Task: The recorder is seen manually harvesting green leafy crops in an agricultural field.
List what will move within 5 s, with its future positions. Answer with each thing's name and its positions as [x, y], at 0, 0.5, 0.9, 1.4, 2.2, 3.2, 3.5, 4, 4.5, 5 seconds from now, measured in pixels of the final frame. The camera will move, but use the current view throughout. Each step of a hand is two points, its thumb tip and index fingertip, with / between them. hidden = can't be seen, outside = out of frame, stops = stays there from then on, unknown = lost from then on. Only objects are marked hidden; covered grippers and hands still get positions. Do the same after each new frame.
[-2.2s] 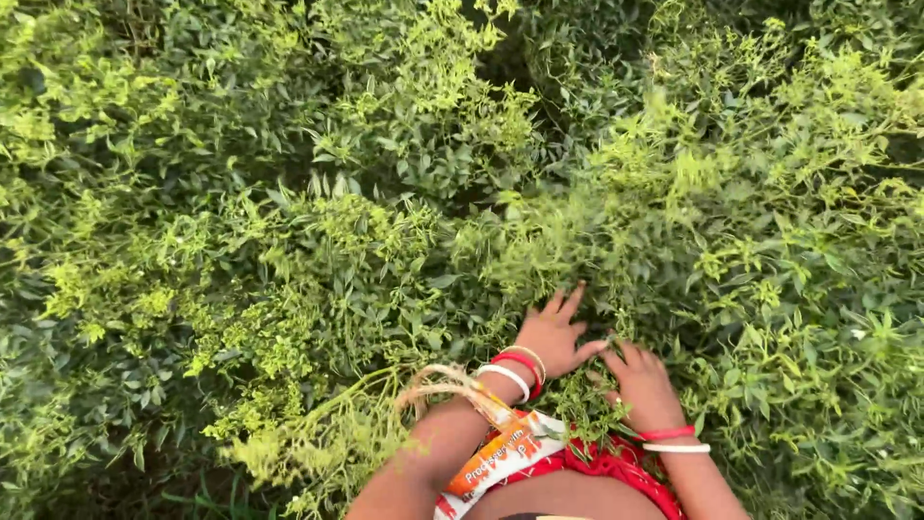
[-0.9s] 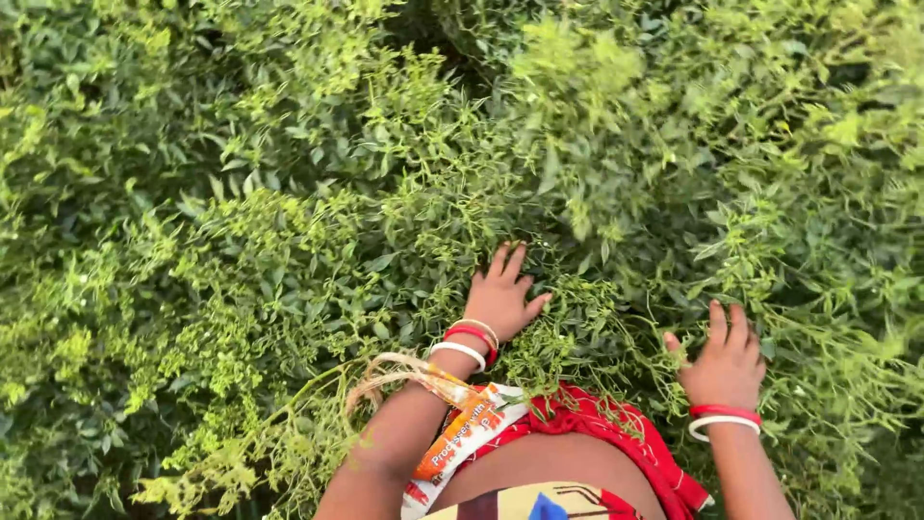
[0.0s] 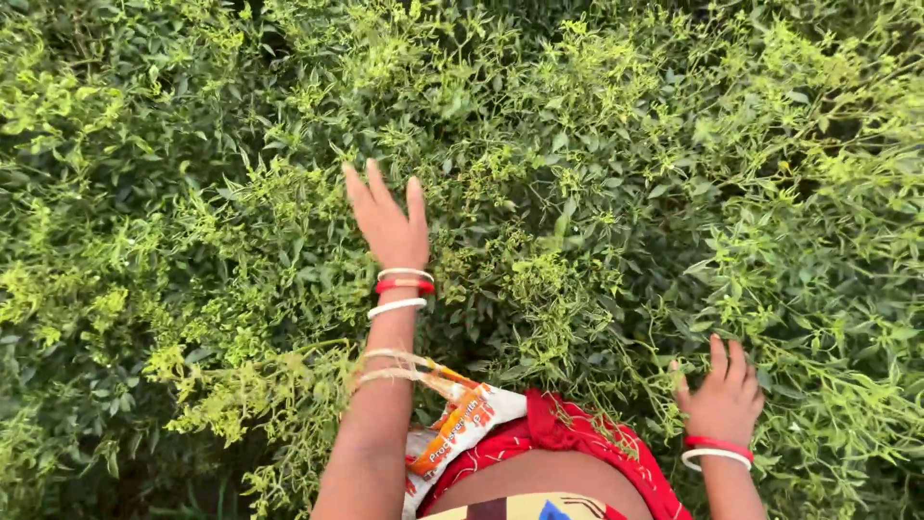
white and orange bag with rope handles: [459, 429] [459, 441] [452, 447] [409, 447] [448, 457] [455, 462] [454, 464] [456, 453] [443, 410] [436, 371]
left hand: [414, 180]/[368, 157] [538, 313]/[524, 273] [519, 294]/[503, 251] [245, 231]/[163, 242] [527, 338]/[507, 285] [520, 341]/[500, 290] [518, 338]/[497, 286] [502, 335]/[496, 280] [411, 226]/[416, 239] [390, 211]/[386, 212]
right hand: [676, 380]/[719, 338] [677, 371]/[719, 336] [683, 369]/[719, 345] [689, 371]/[720, 343] [700, 367]/[734, 347] [696, 364]/[729, 343] [701, 348]/[733, 318] [435, 311]/[424, 261] [476, 336]/[461, 283] [461, 335]/[448, 285]

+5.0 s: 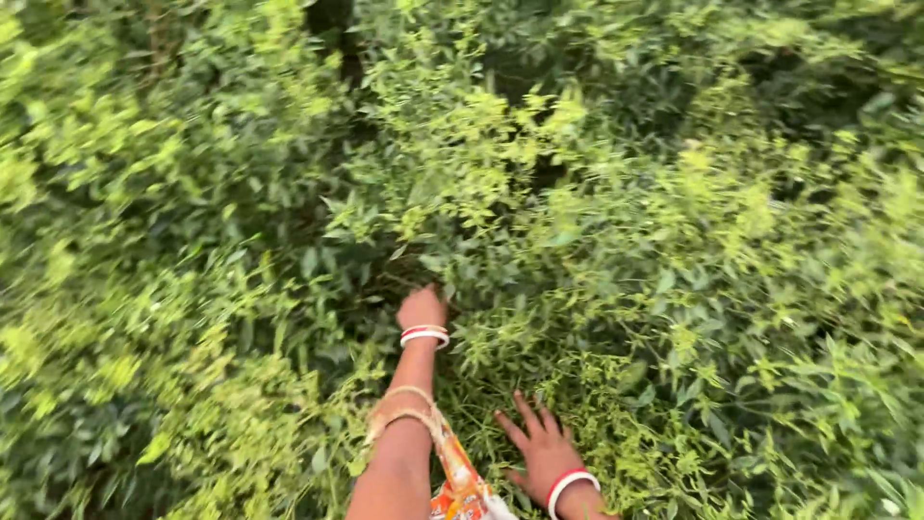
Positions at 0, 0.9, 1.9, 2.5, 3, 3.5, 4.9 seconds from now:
small orange-brown chili pepper: hidden hidden [460, 345] outside outside outside outside
white and orange bag with rope handles: [462, 491] [440, 458] outside outside hidden hidden outside
left hand: [439, 297]/[434, 295] [432, 292]/[428, 288] [485, 345]/[498, 347] outside outside outside outside
right hand: [506, 477]/[498, 411] [502, 461]/[503, 403] [515, 485]/[512, 429] outside outside outside outside

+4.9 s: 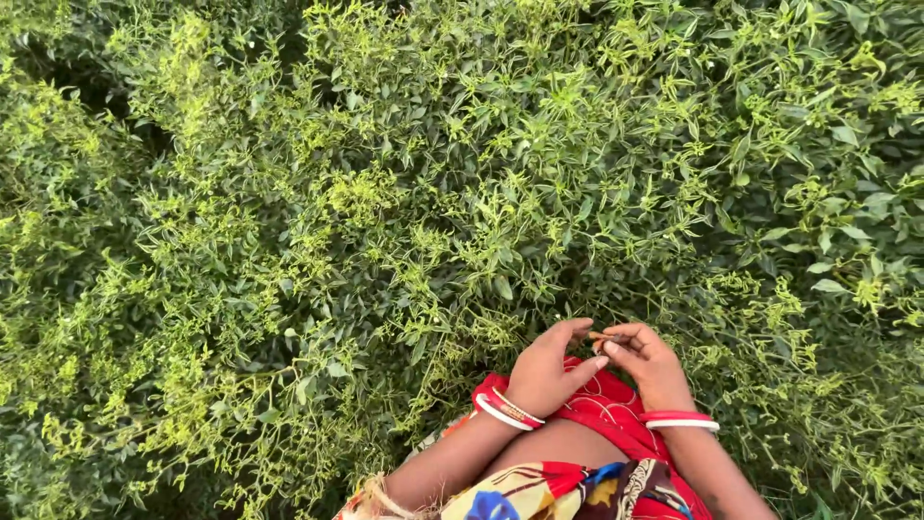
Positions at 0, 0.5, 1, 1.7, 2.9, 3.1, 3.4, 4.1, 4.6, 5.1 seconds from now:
small orange-brown chili pepper: [601, 338] [605, 348] [629, 353] [654, 365] hidden hidden hidden hidden hidden hidden
white and orange bag with rope handles: [440, 436] [449, 436] [457, 435] [438, 423] [408, 404] [408, 416] [408, 434] [408, 474] hidden hidden
left hand: [600, 360]/[587, 322] [590, 353]/[588, 344] [527, 301]/[532, 276] [507, 287]/[518, 243] [494, 293]/[505, 266] [493, 307]/[510, 278] [502, 320]/[514, 295] [514, 349]/[520, 323] [505, 335]/[511, 315] [517, 327]/[511, 309]
right hand: [612, 347]/[608, 334] [601, 359]/[598, 344] [640, 358]/[635, 349] [663, 374]/[659, 358] [903, 460]/[862, 439] [741, 316]/[728, 308] [513, 295]/[513, 261] [629, 239]/[646, 194] [627, 241]/[646, 201] [620, 263]/[636, 227]

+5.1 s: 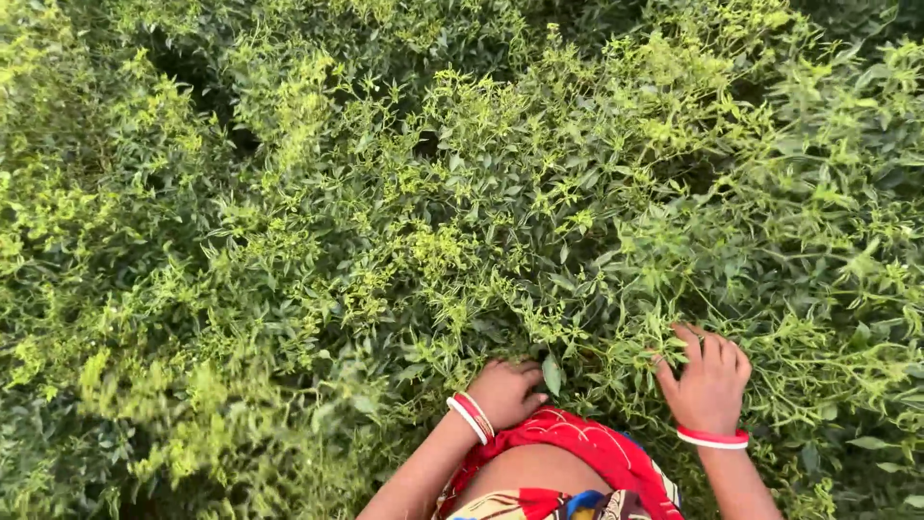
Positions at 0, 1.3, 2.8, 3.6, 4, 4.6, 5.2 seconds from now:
white and orange bag with rope handles: hidden outside [362, 505] hidden hidden hidden hidden
left hand: [542, 399]/[539, 379] [492, 359]/[448, 332] [620, 426]/[618, 353] [644, 391]/[627, 313] [674, 431]/[697, 358] [662, 437]/[674, 391] [605, 359]/[604, 313]
right hand: [657, 358]/[677, 326] [643, 353]/[661, 324] [529, 224]/[530, 178] [735, 436]/[736, 397] [707, 453]/[723, 424] [920, 355]/outside [666, 440]/[696, 414]

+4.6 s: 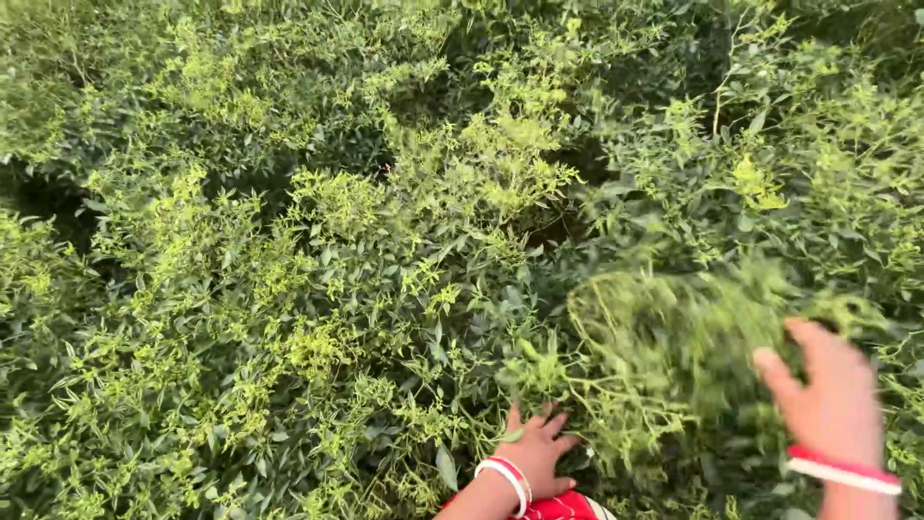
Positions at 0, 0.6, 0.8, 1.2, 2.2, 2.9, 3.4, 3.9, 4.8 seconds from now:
left hand: [572, 488]/[578, 435] [509, 416]/[501, 369] [511, 417]/[504, 370] [515, 413]/[510, 369] [539, 473]/[542, 429] [332, 459]/[303, 417] [355, 465]/[339, 408] [291, 476]/[268, 452] [412, 416]/[423, 379]
right hand: [751, 360]/[778, 328] [594, 486]/[619, 451] [635, 469]/[654, 430] [705, 322]/[733, 293] [645, 413]/[681, 380] [662, 401]/[683, 389] [361, 420]/[357, 379] [485, 394]/[497, 358] [499, 415]/[504, 373]

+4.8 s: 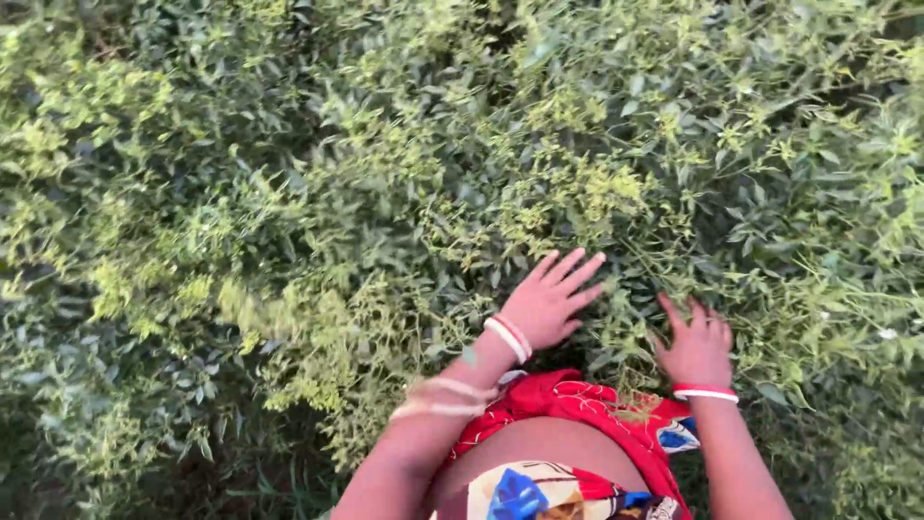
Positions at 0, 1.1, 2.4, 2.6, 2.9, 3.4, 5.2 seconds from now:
white and orange bag with rope handles: [484, 397] [476, 391] [668, 415] [645, 409] [640, 407] [633, 410] [632, 417]
left hand: [571, 316]/[597, 282] [512, 311]/[497, 288] [773, 313]/[812, 256] [734, 296]/[756, 239] [725, 311]/[734, 247] [715, 300]/[709, 242] [698, 302]/[702, 246]
right hand: [642, 332]/[662, 292] [657, 346]/[656, 313] [770, 378]/[770, 343] [793, 376]/[797, 340] [913, 325]/[913, 291] outside outside

